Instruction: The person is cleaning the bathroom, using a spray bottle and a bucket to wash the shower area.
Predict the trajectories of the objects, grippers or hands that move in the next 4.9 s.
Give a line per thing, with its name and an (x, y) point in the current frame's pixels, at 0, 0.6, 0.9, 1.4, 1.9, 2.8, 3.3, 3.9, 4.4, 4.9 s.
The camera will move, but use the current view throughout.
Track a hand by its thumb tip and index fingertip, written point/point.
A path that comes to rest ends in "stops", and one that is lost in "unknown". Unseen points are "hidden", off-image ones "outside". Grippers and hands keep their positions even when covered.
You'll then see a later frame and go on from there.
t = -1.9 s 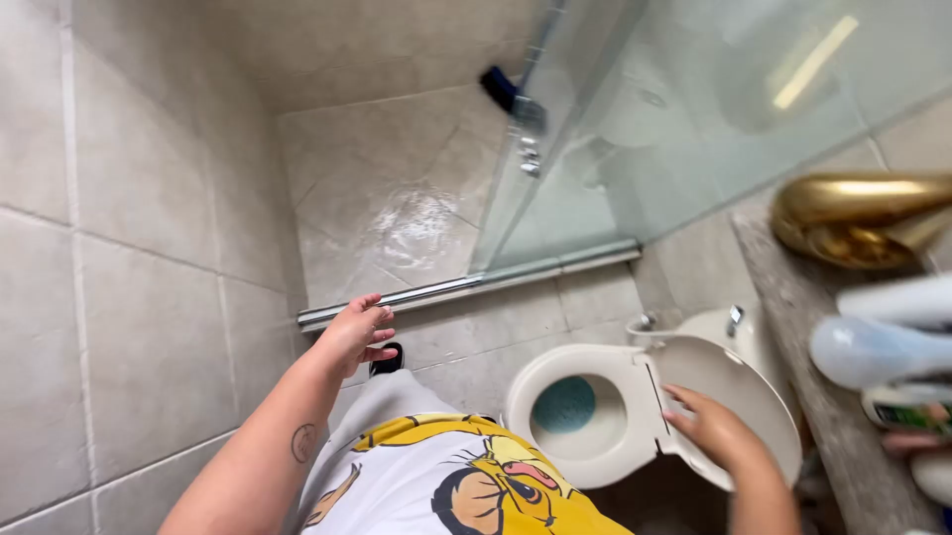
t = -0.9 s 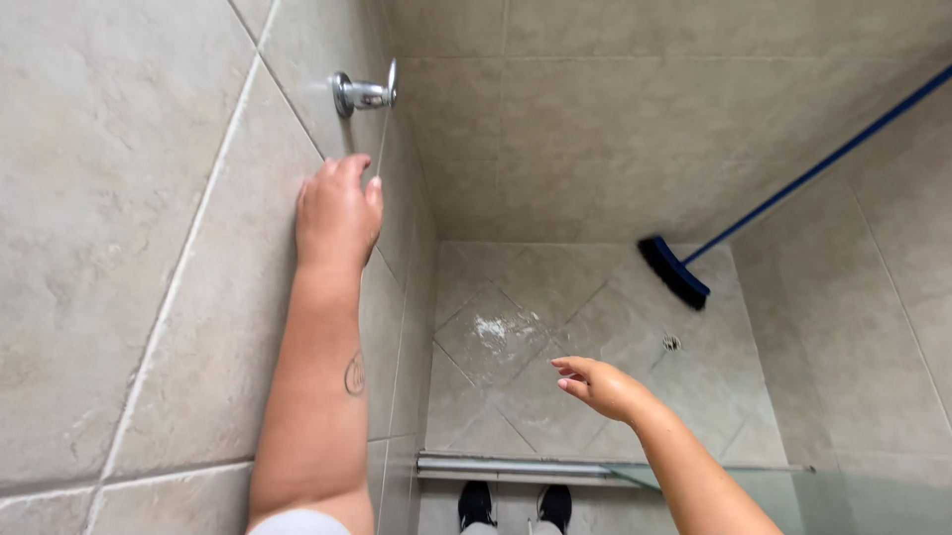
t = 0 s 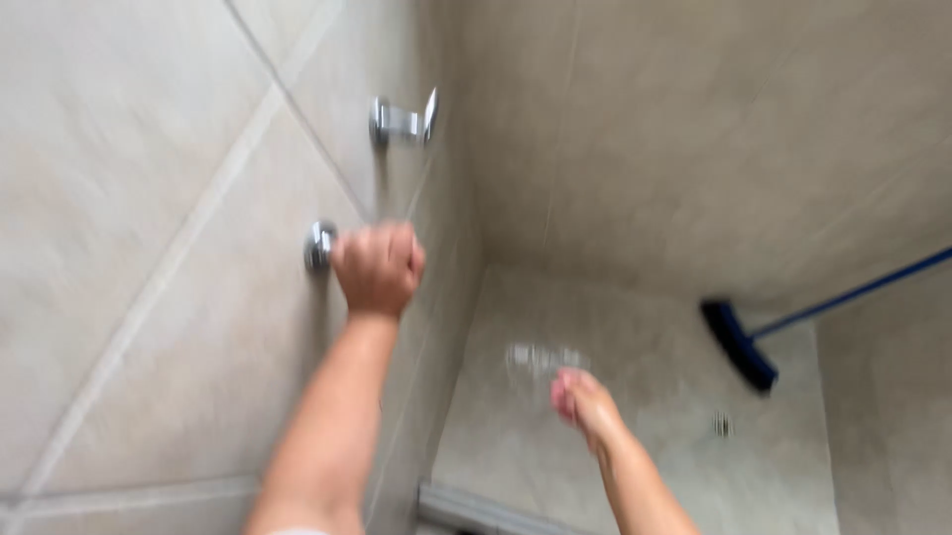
chrome shower tap handle: (357, 250) (375, 224) (388, 221) (347, 224) stops
left hand: (410, 239)/(405, 241) (399, 236)/(395, 212) (416, 246)/(416, 218) (517, 278)/(512, 250) (583, 136)/(572, 136) (504, 154)/(516, 149) (536, 208)/(555, 221) (542, 168)/(580, 189) (618, 139)/(629, 129) (635, 223)/(684, 241)
right hand: (567, 378)/(557, 372) (615, 232)/(581, 229) (581, 181)/(541, 171) (585, 102)/(561, 124) (613, 63)/(595, 65) (518, 181)/(505, 167) (518, 202)/(519, 214) (531, 194)/(540, 195) (649, 141)/(618, 132) (618, 124)/(632, 139)

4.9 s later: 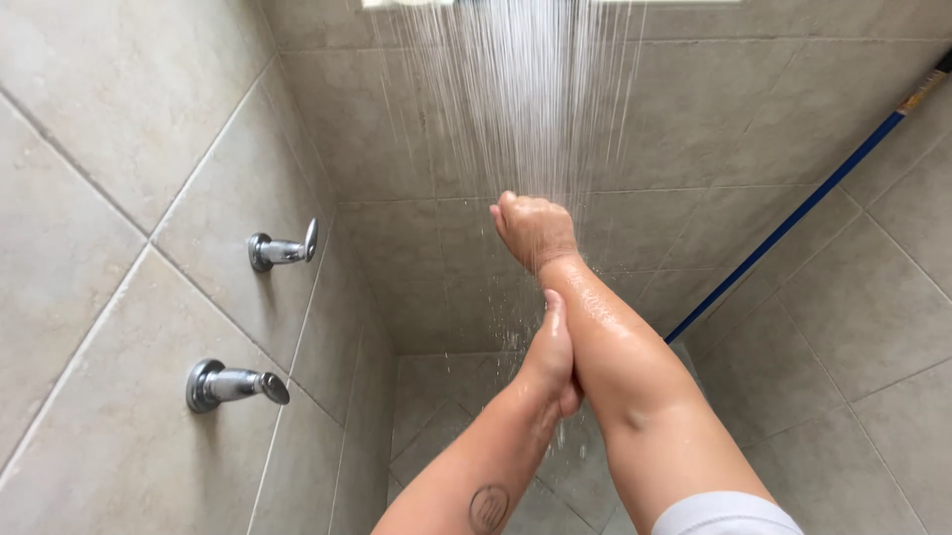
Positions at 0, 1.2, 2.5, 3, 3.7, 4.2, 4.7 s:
left hand: (536, 288)/(584, 291) (507, 259)/(541, 271) (441, 426)/(458, 406) (512, 525)/(533, 491) outside outside outside
right hand: (500, 203)/(515, 213) (523, 203)/(515, 202) (542, 455)/(559, 412) outside outside outside outside

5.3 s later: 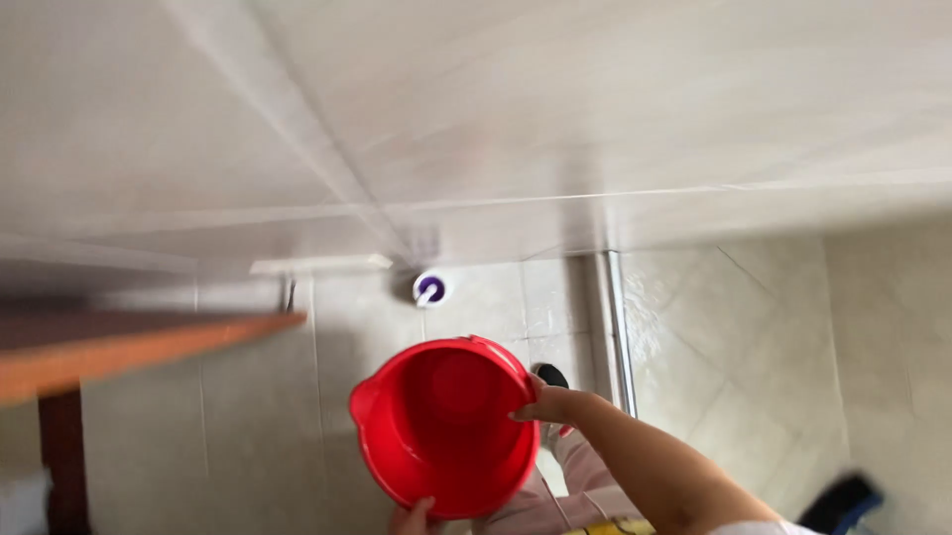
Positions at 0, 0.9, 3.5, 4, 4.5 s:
red plastic bucket: (446, 425) (648, 393) (702, 422) stops
left hand: (430, 489)/(421, 475) (563, 340)/(553, 338) unknown
right hand: (511, 420)/(525, 369) (630, 443)/(622, 450) outside outside unknown

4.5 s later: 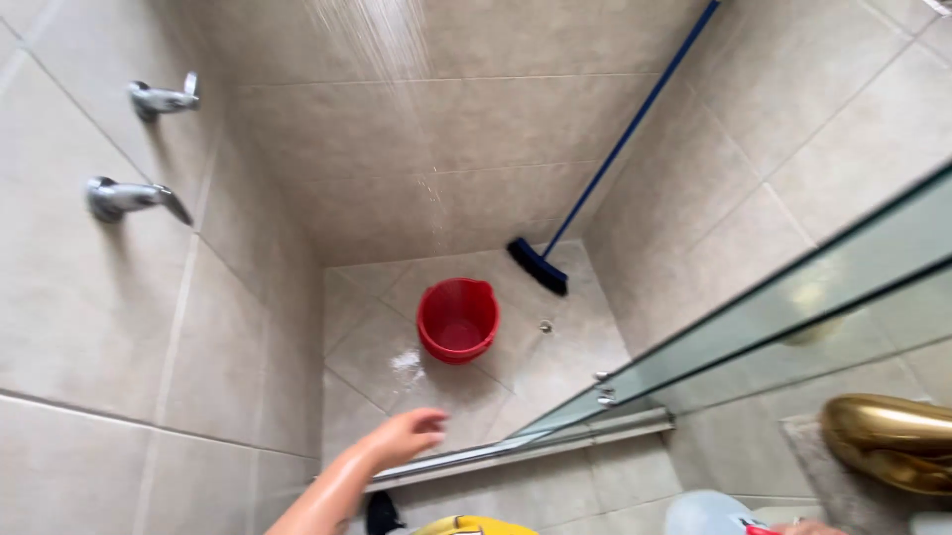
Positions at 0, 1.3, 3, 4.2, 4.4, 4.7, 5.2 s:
translucent white spray bottle body: hidden (322, 330) (364, 238) (385, 269) (416, 287) (421, 192) (408, 159)
red and white spray trigger head with tube: hidden (268, 225) (174, 116) outside outside (64, 192) (105, 246)

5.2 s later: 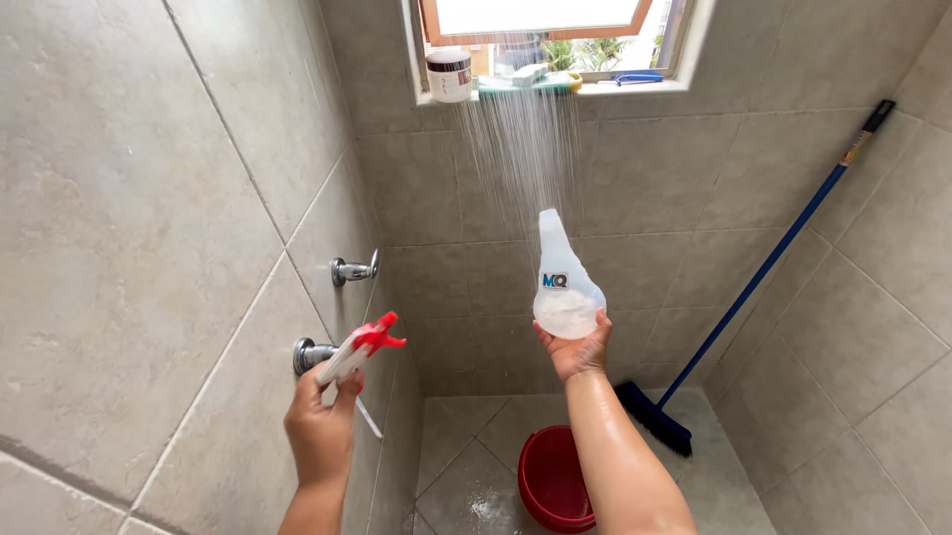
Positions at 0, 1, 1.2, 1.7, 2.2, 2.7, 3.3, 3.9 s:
translucent white spray bottle body: (565, 288) (557, 290) (560, 291) (553, 291) (551, 305) (557, 310) stops
red and white spray trigger head with tube: (361, 348) (344, 428) (343, 431) (343, 437) (344, 436) (354, 424) stops
left hand: (357, 374)/(340, 365) (345, 447)/(329, 442) (345, 451)/(329, 445) (345, 455)/(327, 450) (347, 455)/(329, 449) (359, 438)/(342, 432) stops
right hand: (603, 305)/(577, 289) (597, 303)/(567, 289) (599, 305)/(569, 291) (592, 307)/(561, 293) (598, 318)/(559, 302) (603, 322)/(564, 310) stops

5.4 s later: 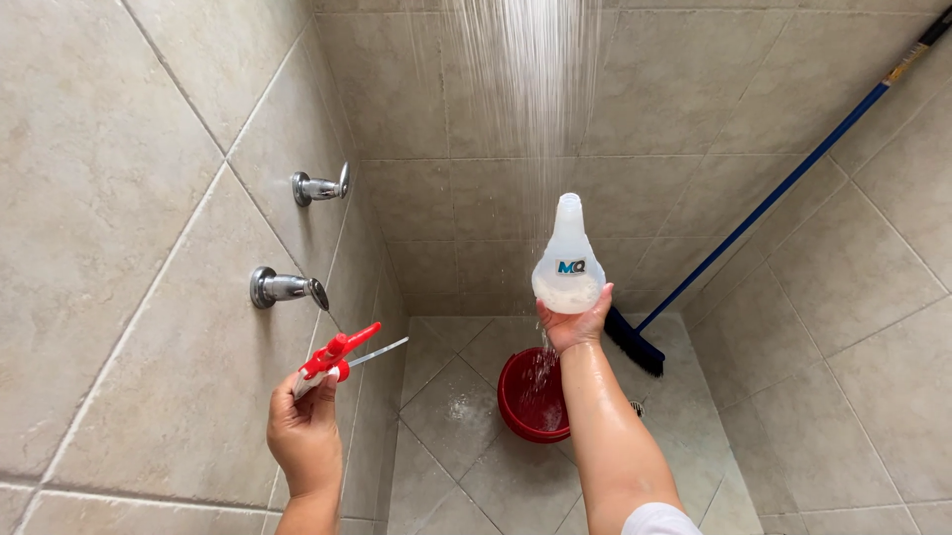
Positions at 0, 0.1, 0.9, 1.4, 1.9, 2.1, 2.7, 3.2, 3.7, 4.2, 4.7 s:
translucent white spray bottle body: (568, 267) (573, 270) (565, 133) (547, 19) outside outside (554, 17) (544, 26) (536, 54) (530, 173) (552, 258)
red and white spray trigger head with tube: (327, 360) (329, 359) (340, 354) (339, 354) (336, 350) (332, 354) (330, 372) (331, 377) (343, 381) (345, 384) (351, 384)
left hand: (333, 376)/(314, 369) (333, 376)/(315, 369) (336, 371)/(315, 362) (336, 372)/(319, 363) (335, 367)/(317, 358) (330, 371)/(316, 362) (327, 387)/(310, 377) (327, 395)/(309, 384) (339, 398)/(321, 388) (344, 398)/(326, 391) (351, 396)/(333, 387)
right hand: (617, 281)/(575, 263) (620, 284)/(579, 266) (626, 155)/(574, 139) (619, 41)/(564, 41) (630, 8)/(579, 10) (629, 4)/(579, 12) (631, 43)/(572, 41) (617, 56)/(555, 50) (611, 75)/(545, 70) (590, 175)/(536, 170) (597, 262)/(557, 257)

